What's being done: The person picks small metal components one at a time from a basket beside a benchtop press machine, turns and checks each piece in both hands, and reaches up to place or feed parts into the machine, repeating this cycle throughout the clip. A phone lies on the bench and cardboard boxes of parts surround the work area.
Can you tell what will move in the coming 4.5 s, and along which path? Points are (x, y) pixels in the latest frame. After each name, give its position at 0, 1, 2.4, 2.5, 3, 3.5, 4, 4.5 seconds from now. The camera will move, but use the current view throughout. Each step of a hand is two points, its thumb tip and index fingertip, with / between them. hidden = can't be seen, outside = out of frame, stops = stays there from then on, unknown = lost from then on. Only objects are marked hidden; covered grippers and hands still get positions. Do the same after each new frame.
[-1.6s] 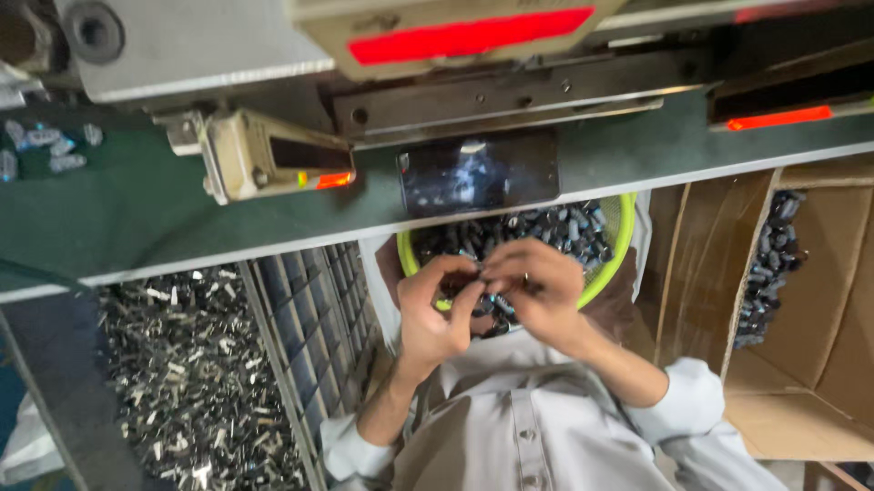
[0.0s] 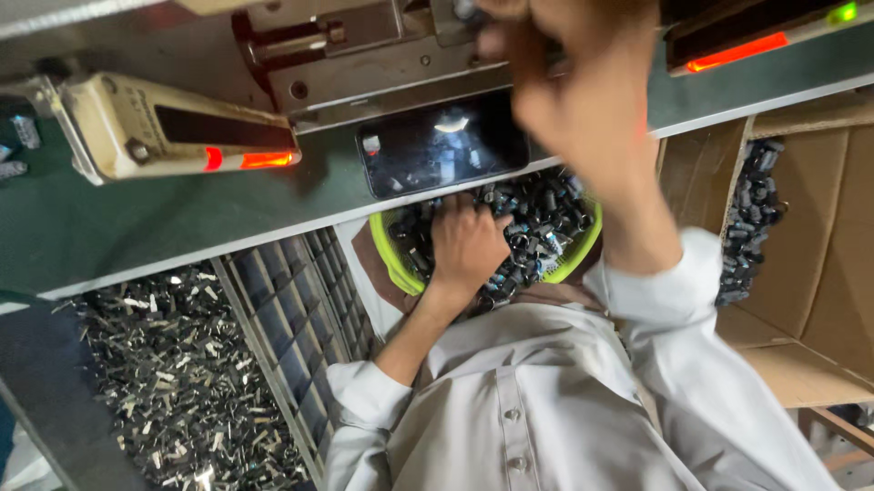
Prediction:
small grey and blue cylindrical component: hidden hidden (469, 246) (472, 239) (526, 168) hidden hidden hidden
small grey and blue cylindrical component: hidden hidden hidden hidden hidden hidden (441, 263) (475, 252)
left hand: (506, 216)/(487, 216) (485, 343)/(468, 310) (451, 254)/(441, 242) (444, 260)/(445, 251) (399, 294)/(393, 278) (425, 245)/(432, 222) (441, 261)/(427, 250) (466, 290)/(446, 272)
right hand: (519, 35)/(504, 29) (517, 230)/(520, 223) (482, 244)/(488, 229) (484, 247)/(499, 220) (515, 169)/(539, 157) unknown

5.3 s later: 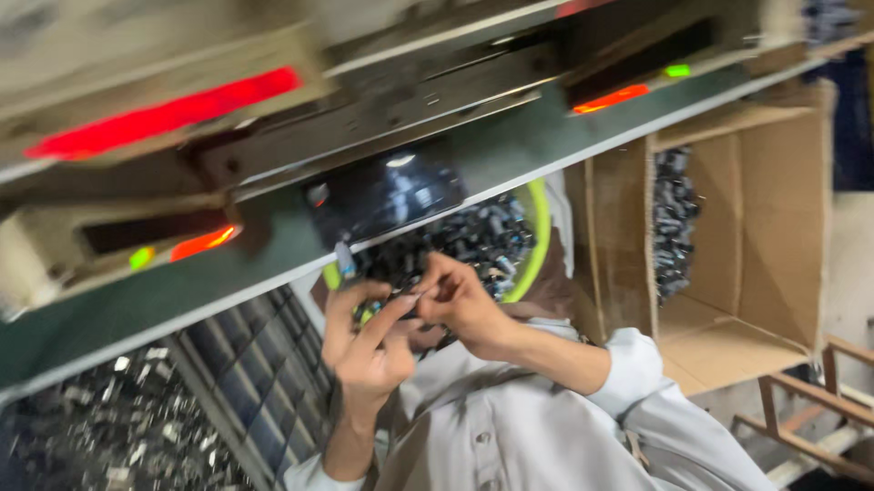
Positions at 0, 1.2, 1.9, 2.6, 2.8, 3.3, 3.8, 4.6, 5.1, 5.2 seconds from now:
small grey and blue cylindrical component: hidden (460, 277) (445, 245) (361, 84) (380, 75) (380, 75) hidden hidden hidden hidden
small grey and blue cylindrical component: hidden hidden hidden hidden hidden hidden hidden hidden (406, 321) (404, 301)
left hand: (402, 315)/(401, 298) (403, 292)/(385, 275) (330, 397)/(338, 374) (441, 260)/(438, 253) (473, 235)/(463, 226) (435, 292)/(453, 267) (438, 296)/(431, 281) (365, 332)/(403, 317) (377, 319)/(394, 307) (382, 309)/(383, 297)
right hand: (418, 308)/(427, 291) (430, 279)/(423, 271) (446, 243)/(452, 226) (401, 62)/(388, 63) (436, 128)/(423, 120) (458, 265)/(447, 257) (460, 265)/(489, 248) (424, 48)/(404, 47) (407, 283)/(397, 262) (406, 288)/(399, 276)

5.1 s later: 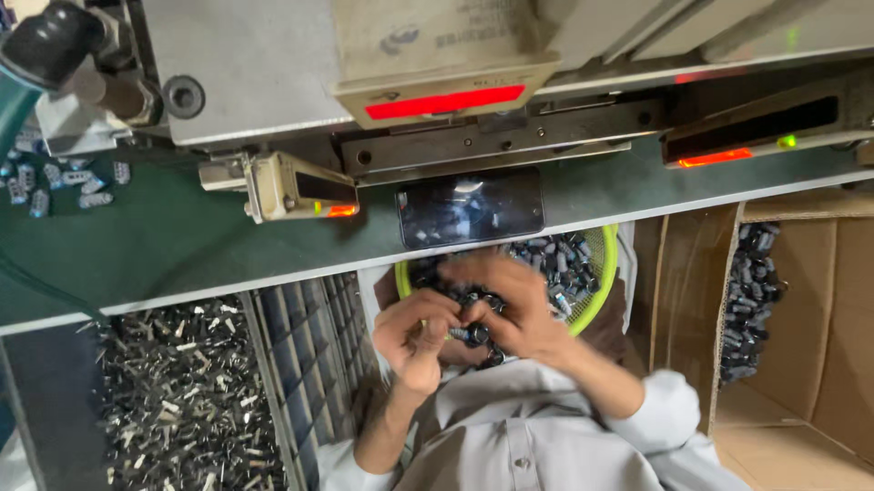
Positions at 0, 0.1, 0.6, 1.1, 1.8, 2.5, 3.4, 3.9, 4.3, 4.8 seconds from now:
small grey and blue cylindrical component: (466, 333) (466, 315) (481, 289) (513, 251) hidden hidden hidden hidden hidden hidden
small grey and blue cylindrical component: hidden hidden hidden hidden hidden hidden (497, 277) (493, 275) (551, 88) hidden
left hand: (442, 323)/(455, 317) (447, 316)/(448, 306) (461, 300)/(454, 288) (407, 349)/(416, 335) (472, 322)/(480, 294) (455, 304)/(468, 290) (482, 284)/(480, 277) (468, 304)/(469, 286) (444, 292)/(449, 280) (414, 303)/(441, 307)
right hand: (473, 298)/(469, 277) (468, 303)/(464, 291) (486, 291)/(496, 273) (512, 252)/(527, 239) (543, 124)/(518, 120) (506, 286)/(501, 284) (499, 285)/(491, 269) (497, 279)/(509, 261) (575, 110)/(586, 93) (536, 222)/(539, 202)

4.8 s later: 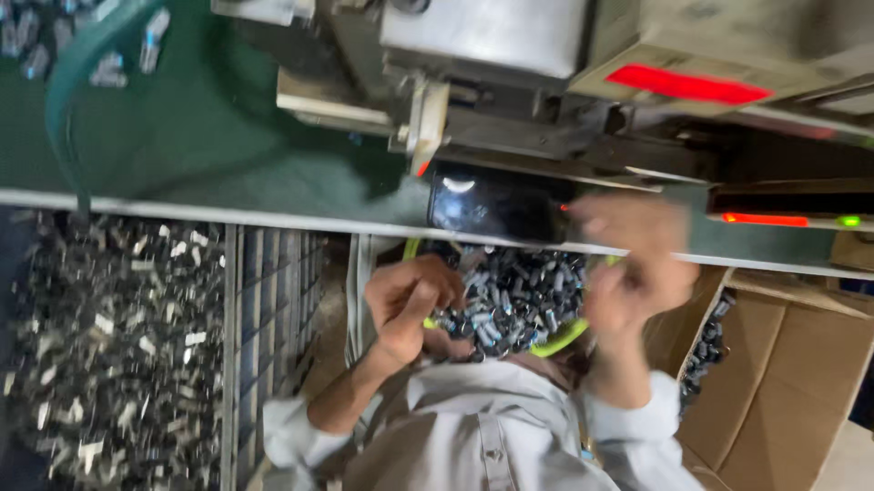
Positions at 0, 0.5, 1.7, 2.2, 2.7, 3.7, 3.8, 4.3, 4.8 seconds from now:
small grey and blue cylindrical component: hidden hidden hidden hidden (507, 314) (526, 315) (542, 307) hidden hidden
left hand: (431, 284)/(448, 294) (481, 295)/(475, 279) (451, 339)/(454, 308) (440, 301)/(446, 300) (483, 327)/(478, 291) (490, 328)/(476, 318) (394, 385)/(398, 372) (216, 290)/(265, 295) (459, 299)/(452, 290)
right hand: (576, 238)/(581, 221) (504, 288)/(520, 281) (611, 215)/(613, 210) (483, 339)/(475, 323) (512, 324)/(523, 313) (518, 315)/(549, 306) (532, 309)/(556, 297) unknown

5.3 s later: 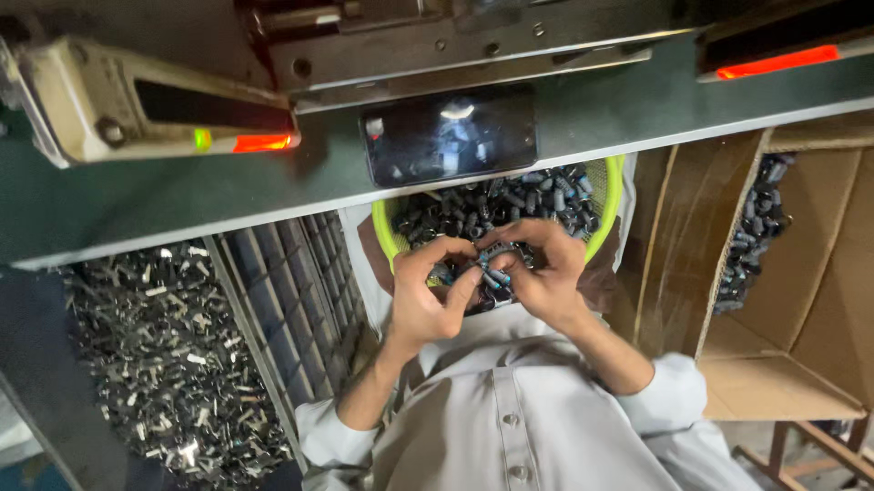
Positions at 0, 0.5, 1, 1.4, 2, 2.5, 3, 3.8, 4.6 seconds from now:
small grey and blue cylindrical component: (489, 254) (477, 279) (481, 274) (477, 249) (473, 235) (494, 237) (476, 264) (508, 212) (742, 172)
left hand: (472, 267)/(470, 256) (465, 295)/(456, 291) (471, 286)/(450, 292) (461, 263)/(462, 249) (472, 259)/(447, 238) (479, 275)/(467, 273) (464, 322)/(464, 315) (290, 299)/(289, 287) (451, 270)/(459, 237)
right hand: (494, 250)/(507, 232) (474, 287)/(501, 266) (481, 266)/(506, 257) (458, 295)/(482, 245) (503, 238)/(479, 222) (494, 251)/(512, 230) (471, 263)/(496, 248) (493, 215)/(517, 197) (733, 188)/(751, 164)

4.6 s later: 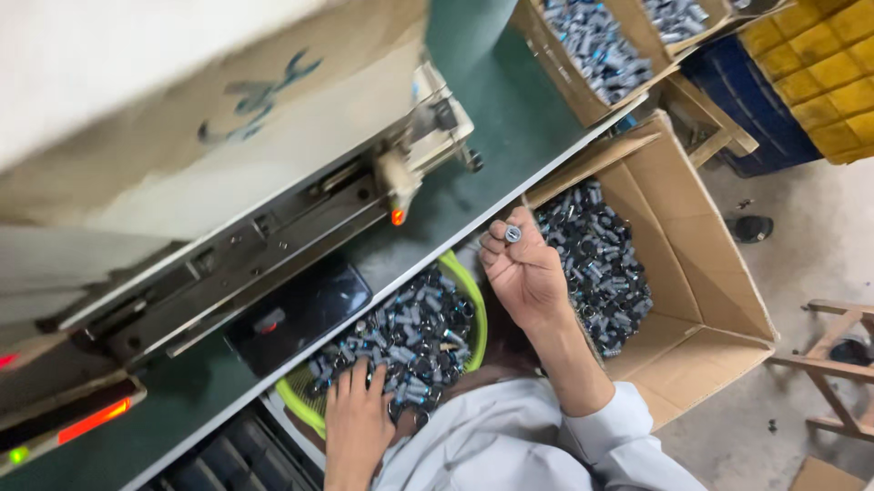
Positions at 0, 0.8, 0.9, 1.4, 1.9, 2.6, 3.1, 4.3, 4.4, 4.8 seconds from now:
small grey and blue cylindrical component: hidden hidden hidden (375, 374) (411, 336) hidden hidden hidden hidden hidden
left hand: (387, 400)/(380, 368) (370, 399)/(370, 381) (368, 397)/(372, 383) (370, 390)/(361, 381) (342, 481)/(335, 468) (362, 381)/(359, 376) (416, 372)/(428, 354) (371, 420)/(356, 407) (389, 484)/(351, 454) (374, 397)/(377, 382)
right hand: (511, 247)/(517, 225) (608, 121)/(637, 114) (501, 216)/(516, 217) (391, 359)/(381, 354) (408, 349)/(413, 326) (342, 233)/(364, 221) (357, 240)/(340, 244) (389, 359)/(406, 335) (391, 341)/(408, 322) (298, 207)/(283, 218)

